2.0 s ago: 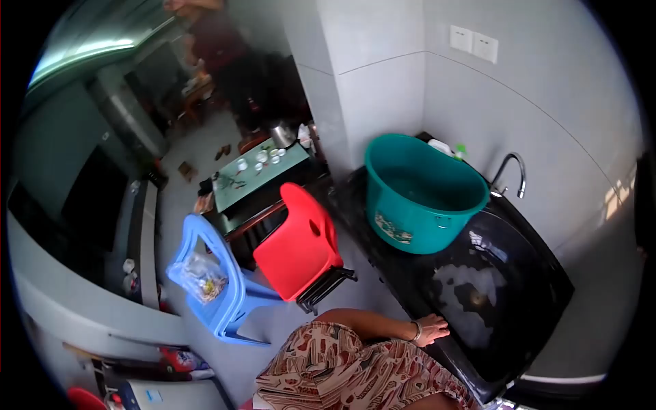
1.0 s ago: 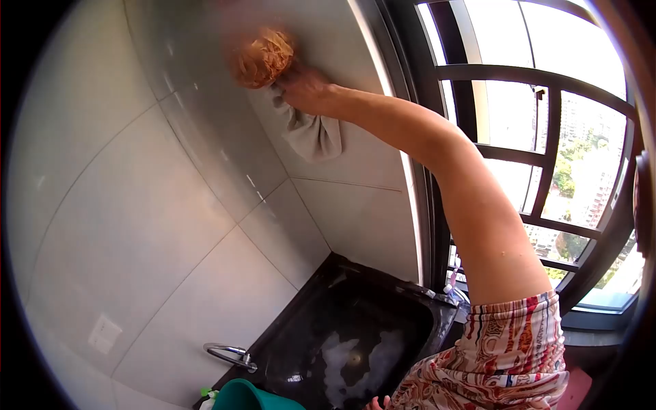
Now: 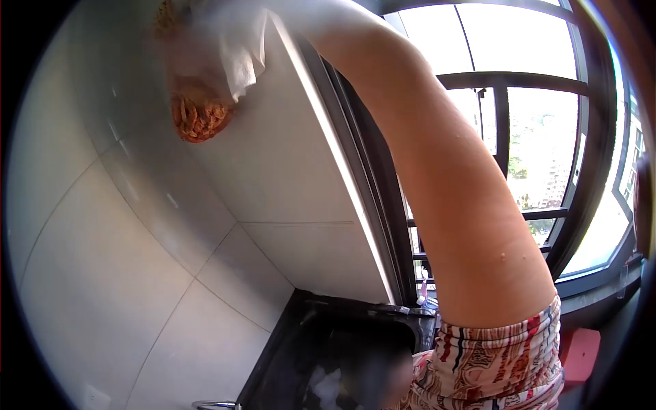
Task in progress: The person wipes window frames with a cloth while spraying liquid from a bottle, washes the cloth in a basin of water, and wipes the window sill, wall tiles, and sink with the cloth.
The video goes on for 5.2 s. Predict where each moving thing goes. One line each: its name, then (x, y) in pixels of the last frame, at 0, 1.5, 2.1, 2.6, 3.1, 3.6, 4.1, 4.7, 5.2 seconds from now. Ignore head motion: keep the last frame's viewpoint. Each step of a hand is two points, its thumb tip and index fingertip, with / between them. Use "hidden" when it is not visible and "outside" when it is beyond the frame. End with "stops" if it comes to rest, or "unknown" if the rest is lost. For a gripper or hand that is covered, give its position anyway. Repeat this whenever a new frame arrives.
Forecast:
white cleaning cloth: (242, 51) (340, 139) (345, 209) (235, 179) (216, 233) (279, 290) (274, 326) (193, 354) (135, 314)
left hand: (349, 371)/(335, 368) (377, 398)/(368, 399) outside (352, 393)/(346, 398) outside outside (382, 408)/outside (377, 409)/outside outside
right hand: outside (305, 81)/(295, 55) (308, 207)/(296, 192) (199, 152)/(189, 144) (183, 188)/(172, 171) (268, 300)/(265, 284) (261, 336)/(263, 332) (182, 326)/(186, 332) (142, 308)/(128, 300)

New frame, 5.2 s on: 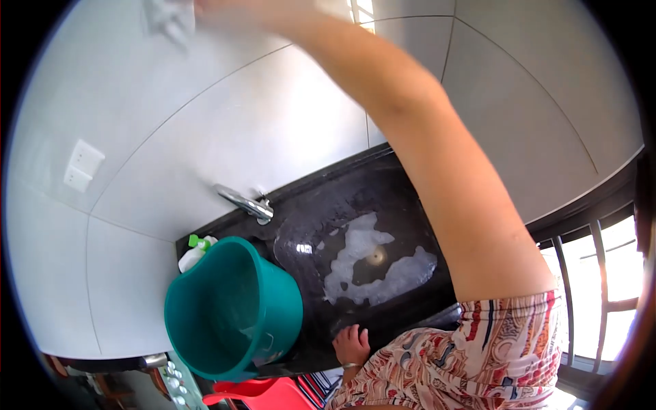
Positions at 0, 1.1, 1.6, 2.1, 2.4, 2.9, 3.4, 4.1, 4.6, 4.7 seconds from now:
white cleaning cloth: (171, 20) hidden hidden (454, 113) (477, 191) (481, 243) (459, 197) (420, 156) (421, 160) (413, 166)

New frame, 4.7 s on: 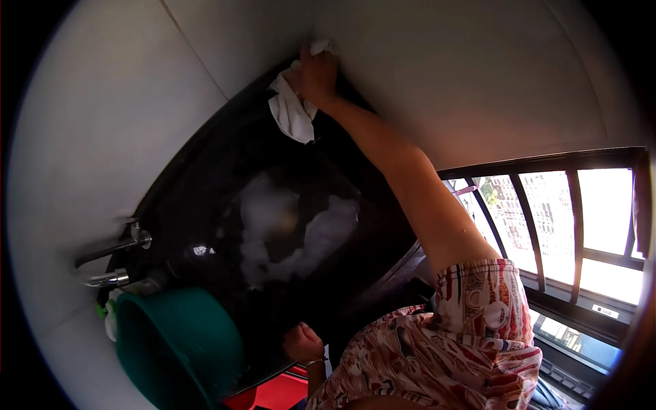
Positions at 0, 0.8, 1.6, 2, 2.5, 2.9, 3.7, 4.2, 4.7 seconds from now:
white cleaning cloth: (293, 102) (274, 75) (215, 137) (162, 199) (294, 105) (307, 105) (397, 210) (378, 248) (346, 308)
left hand: (304, 325)/(302, 327) (306, 321)/(304, 324) (304, 322)/(303, 325) (304, 325)/(304, 328) (300, 327)/(300, 330) (299, 324)/(297, 327) (294, 305)/(285, 304) (297, 308)/(295, 298) (282, 336)/(296, 317)
right hand: (291, 75)/(305, 44) (279, 51)/(299, 35) (213, 151)/(199, 124) (161, 220)/(145, 222) (285, 105)/(276, 101) (313, 111)/(303, 98) (401, 225)/(401, 220) (402, 235)/(386, 237) (337, 326)/(328, 322)

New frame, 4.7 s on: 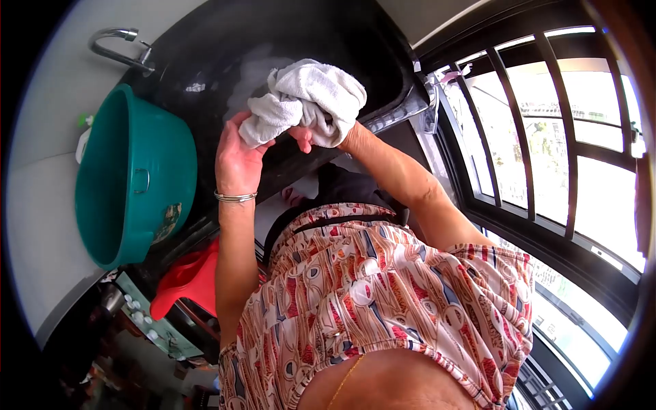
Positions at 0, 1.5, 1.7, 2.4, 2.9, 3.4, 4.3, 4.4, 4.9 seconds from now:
white cleaning cloth: (305, 100) outside outside outside outside (193, 43) (151, 54) (147, 55) (166, 63)
left hand: (227, 120)/(251, 108) (261, 258)/(261, 248) (264, 258)/(263, 248) (282, 226)/(283, 217) (270, 248)/(270, 239) (247, 265)/(246, 255) (214, 275)/(215, 268) (212, 281)/(212, 273) outside
right hand: (292, 123)/(284, 122) outside outside outside outside (148, 41)/(158, 38) (153, 74)/(146, 70) (158, 70)/(156, 59) (174, 63)/(166, 54)

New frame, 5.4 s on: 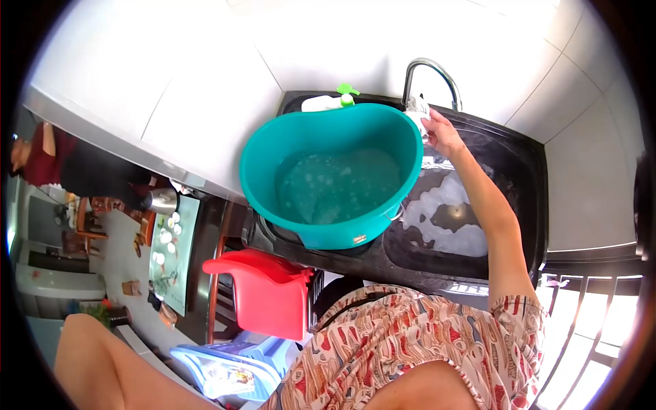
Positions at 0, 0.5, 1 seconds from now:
white cleaning cloth: (417, 116) (403, 109) (388, 80)
right hand: (422, 120)/(417, 109) (406, 119)/(400, 111) (393, 82)/(389, 70)

